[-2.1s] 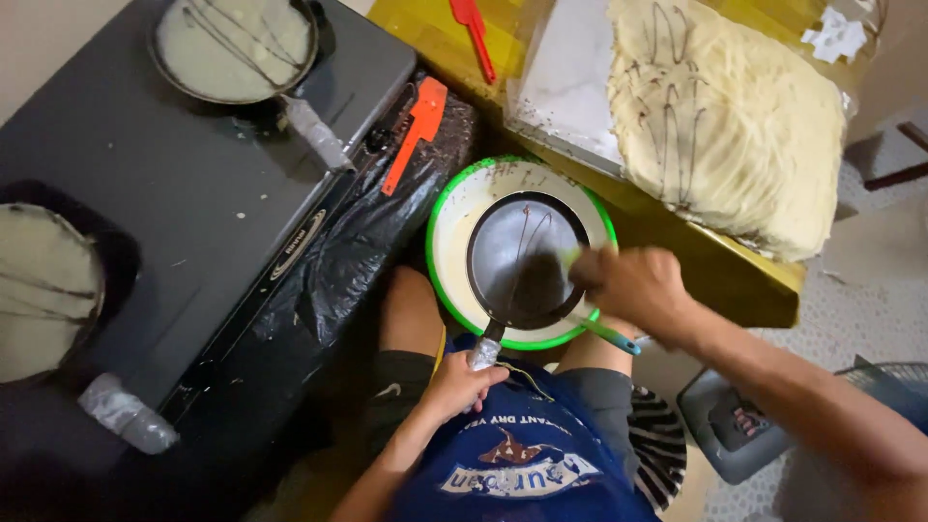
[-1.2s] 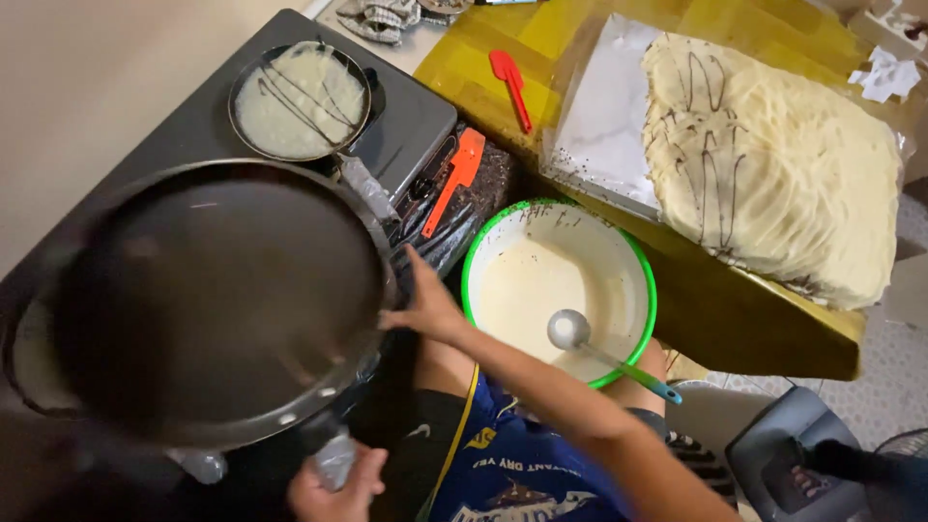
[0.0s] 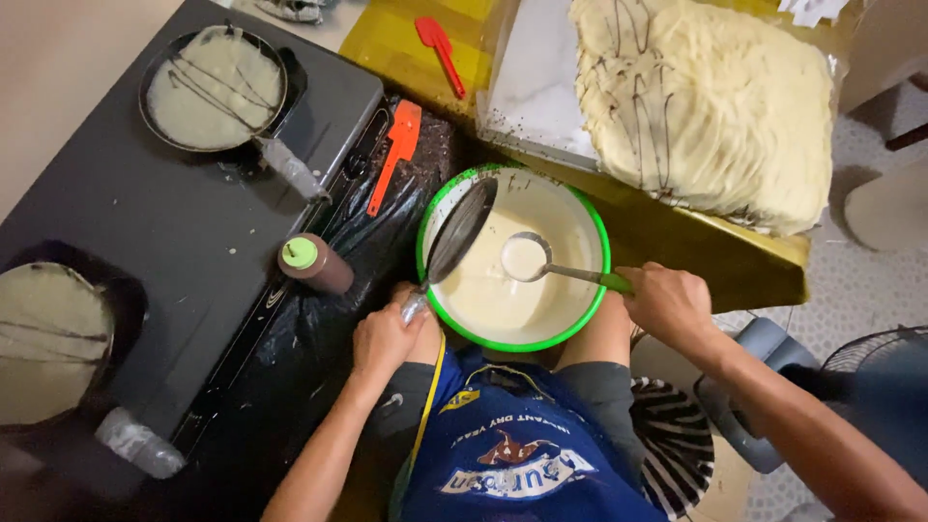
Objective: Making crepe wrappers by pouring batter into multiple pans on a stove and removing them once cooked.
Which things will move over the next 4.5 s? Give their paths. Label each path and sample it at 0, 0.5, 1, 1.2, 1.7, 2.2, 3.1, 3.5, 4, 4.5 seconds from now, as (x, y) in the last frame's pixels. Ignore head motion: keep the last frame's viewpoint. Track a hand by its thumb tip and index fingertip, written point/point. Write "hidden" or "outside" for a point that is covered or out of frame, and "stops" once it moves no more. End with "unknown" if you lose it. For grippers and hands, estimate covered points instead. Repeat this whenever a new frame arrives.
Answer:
small black frying pan with wrapped handle: (460, 232) (473, 215) (457, 216) (466, 193) (508, 250) (516, 242) (491, 258) (489, 241) (459, 230) (54, 264)
small black frying pan with wrapped handle: (41, 344) (41, 344) (41, 344) (41, 344) (41, 344) (41, 344) (41, 344) (41, 344) (48, 328) (111, 118)
metal ladle with green handle: (560, 270) (539, 224) (519, 199) (516, 217) (537, 220) (564, 224) (553, 317) (529, 305) (552, 308) (552, 308)
left hand: (433, 313)/(405, 322) (449, 282)/(442, 310) (461, 313)/(464, 332) (477, 298)/(477, 316) (479, 308)/(463, 335) (481, 330)/(467, 352) (433, 316)/(415, 324) (431, 315)/(420, 323) (365, 316)/(361, 323) (165, 362)/(199, 372)
right hand: (632, 295)/(626, 283) (622, 276)/(607, 245) (617, 252)/(595, 226) (617, 277)/(596, 250) (602, 280)/(599, 254) (633, 291)/(632, 259) (596, 339)/(599, 341) (527, 326)/(523, 299) (76, 423)/(105, 438) (192, 267)/(197, 284)

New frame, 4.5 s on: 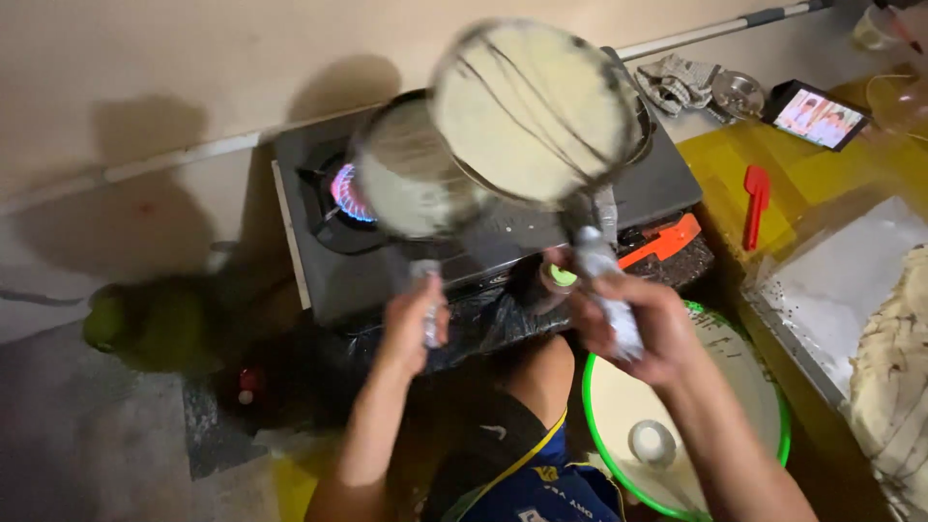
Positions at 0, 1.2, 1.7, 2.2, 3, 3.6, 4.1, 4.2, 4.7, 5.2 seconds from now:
small black frying pan with wrapped handle: (420, 168) hidden (361, 203) stops
small black frying pan with wrapped handle: (532, 113) outside outside outside (462, 271) (681, 446) (683, 413) (657, 381) (413, 212) (621, 364)
chocolate squeeze bottle with green cap: (555, 281) (555, 281) (555, 281) (555, 281) (573, 277) (788, 458) (767, 511) (812, 441) (557, 308) (554, 292)
metal ladle with green handle: (664, 455) (664, 455) (664, 455) (664, 455) (664, 455) (664, 455) (664, 455) (664, 455) (664, 455) (685, 492)
right hand: (591, 273)/(568, 279) outside outside outside (551, 299)/(579, 265) (773, 503)/(805, 475) outside (780, 472)/(842, 463) (537, 337)/(579, 291) outside

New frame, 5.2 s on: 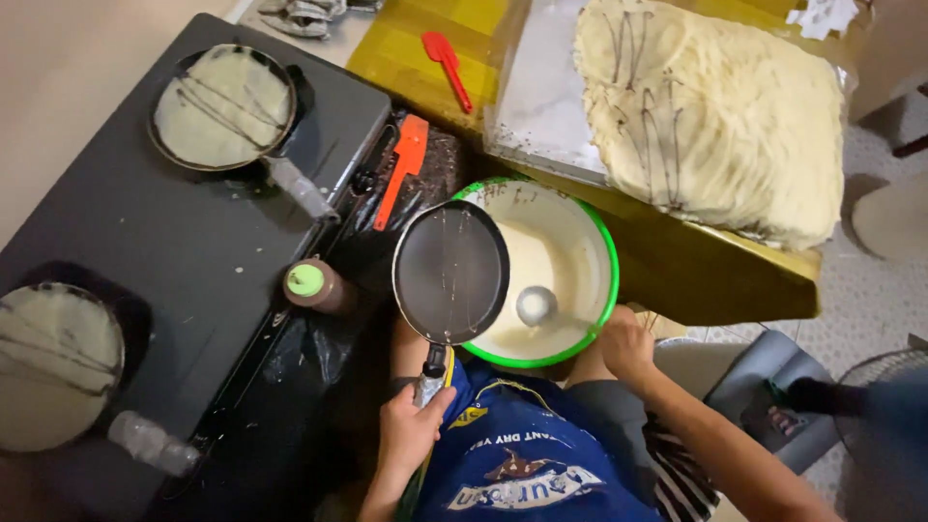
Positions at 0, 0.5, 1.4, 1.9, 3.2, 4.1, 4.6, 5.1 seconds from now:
small black frying pan with wrapped handle: (451, 273) (431, 257) (491, 246) (456, 231) (530, 245) (518, 259) (504, 266) (479, 255)
metal ladle with green handle: (566, 318) (555, 304) (552, 265) (537, 222) (589, 235) (577, 321) (565, 323) (559, 318)
left hand: (449, 393)/(441, 410) (426, 366)/(420, 385) (452, 311)/(443, 330) (430, 309)/(430, 333) (495, 333)/(480, 350) (474, 332)/(446, 336) (450, 324)/(439, 336) (439, 324)/(414, 305)
right hand: (609, 334)/(613, 333) (608, 325)/(609, 321) (638, 316)/(627, 285) (618, 287)/(612, 251) (646, 308)/(649, 277) (614, 347)/(612, 342) (600, 347)/(607, 339) (428, 214)/(421, 200)

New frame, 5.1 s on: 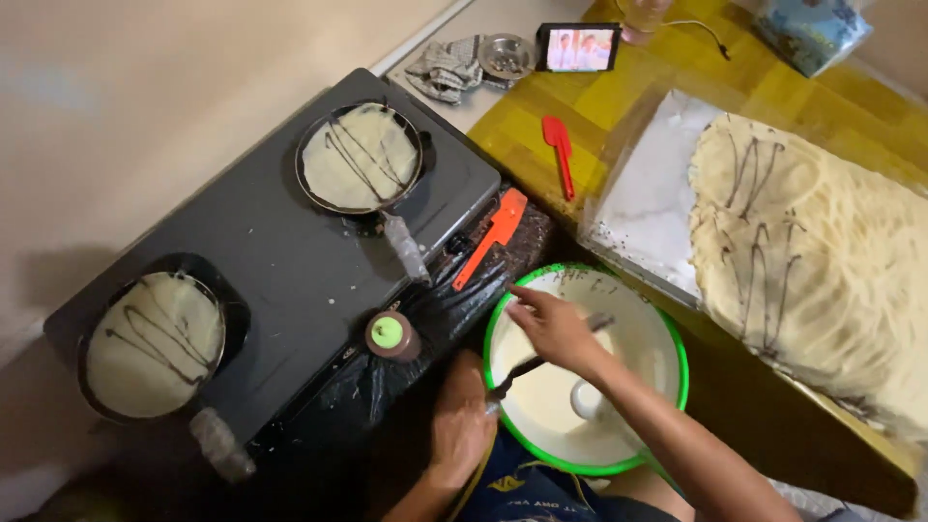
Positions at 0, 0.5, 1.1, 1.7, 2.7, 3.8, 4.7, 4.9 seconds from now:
small black frying pan with wrapped handle: (551, 349) (495, 223) (359, 152) stops
small black frying pan with wrapped handle: (360, 158) (371, 116) (629, 253) (788, 185) (407, 272) (600, 390) (314, 301) (192, 335)
chocolate squeeze bottle with green cap: (392, 336) (392, 336) (392, 336) (392, 336) hidden (648, 399) (495, 337) (387, 329)
left hand: (494, 408)/(475, 383) (476, 319)/(470, 337) (404, 215)/(419, 227) (495, 424)/(512, 437) (495, 440)/(493, 409) (544, 486)/(532, 504) (377, 470)/(380, 470) (313, 511)/(320, 515)
right hand: (516, 311)/(511, 292) (421, 188)/(409, 193) (696, 375)/(657, 346) (830, 272)/(856, 242) (496, 404)/(462, 388) (647, 435)/(675, 392) (479, 374)/(494, 324) (381, 368)/(400, 315)

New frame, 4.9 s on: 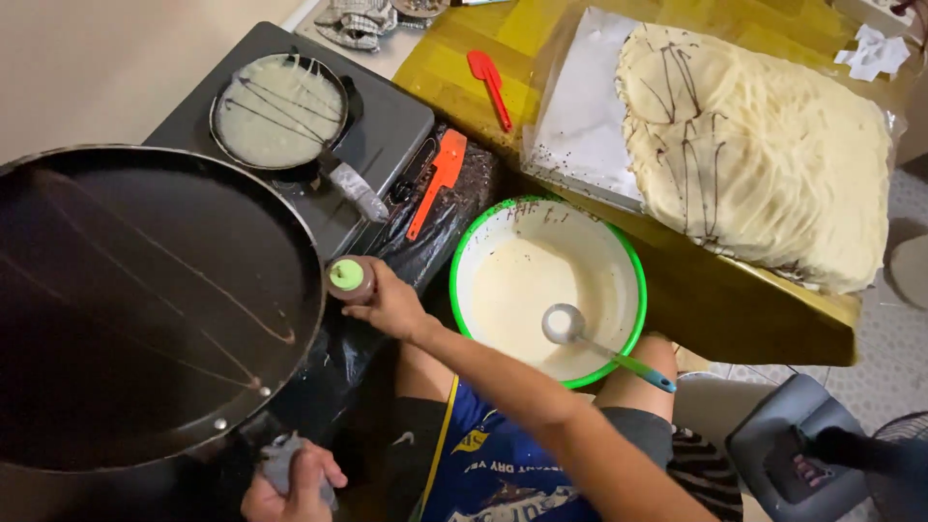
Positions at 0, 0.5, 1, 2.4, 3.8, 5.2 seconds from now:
small black frying pan with wrapped handle: (138, 307) (456, 275) (482, 271) (515, 249) (544, 269) (568, 265)
metal ladle with green handle: (597, 345) (596, 341) (585, 329) (580, 258) (641, 294) (607, 264)
left hand: (310, 454)/(318, 458) (442, 393)/(443, 405) (457, 363)/(445, 393) (500, 342)/(508, 375) (493, 343)/(466, 350) (512, 344)/(503, 368)
right hand: (354, 316)/(363, 261) (637, 349)/(650, 348) (632, 355)/(632, 358) (673, 328)/(657, 292) (679, 356)/(686, 335) (647, 341)/(657, 314)

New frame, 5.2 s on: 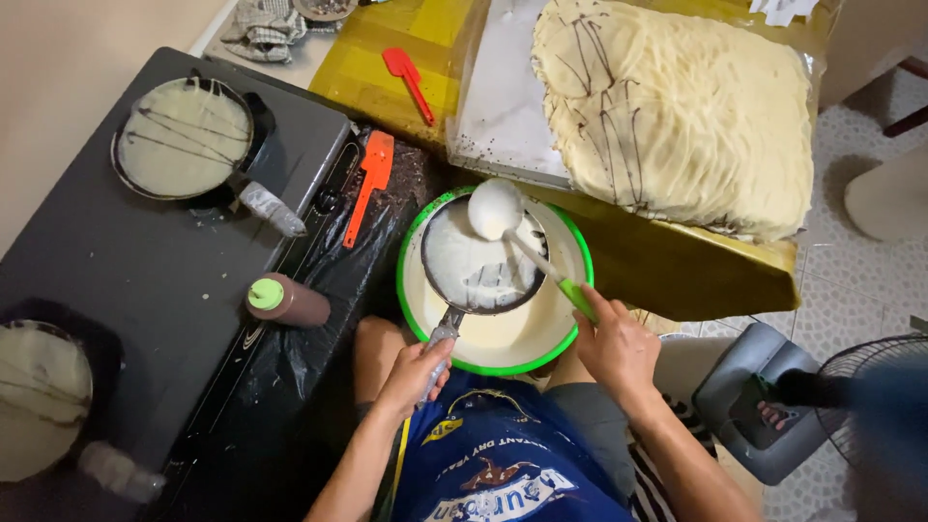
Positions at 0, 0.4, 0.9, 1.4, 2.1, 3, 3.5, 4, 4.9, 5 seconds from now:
small black frying pan with wrapped handle: (29, 402) (29, 402) (29, 402) (29, 402) outside (330, 207) (620, 24) (615, 30) (197, 329) (201, 326)
small black frying pan with wrapped handle: (484, 254) (490, 257) (460, 253) (477, 268) (486, 218) (50, 379) (53, 389) stops
chocolate squeeze bottle with green cap: (287, 300) (287, 300) (287, 300) (287, 300) (287, 300) (287, 300) (287, 300) (287, 300) (303, 272) (305, 268)
metal ladle with green handle: (528, 246) (528, 238) (561, 267) (538, 326) (558, 325) stops
left hand: (449, 340)/(445, 364) (447, 341)/(444, 367) (422, 343)/(399, 353) (390, 343)/(379, 357) (393, 346)/(386, 349) (89, 467)/(124, 441) unknown
right hand: (578, 316)/(584, 288) (589, 310)/(586, 280) (599, 327)/(605, 306) (577, 348)/(582, 341) (75, 451)/(108, 467) (440, 311)/(405, 301) (655, 141)/(668, 105) (668, 109)/(678, 68) (298, 324)/(304, 274) (302, 303)/(311, 260)

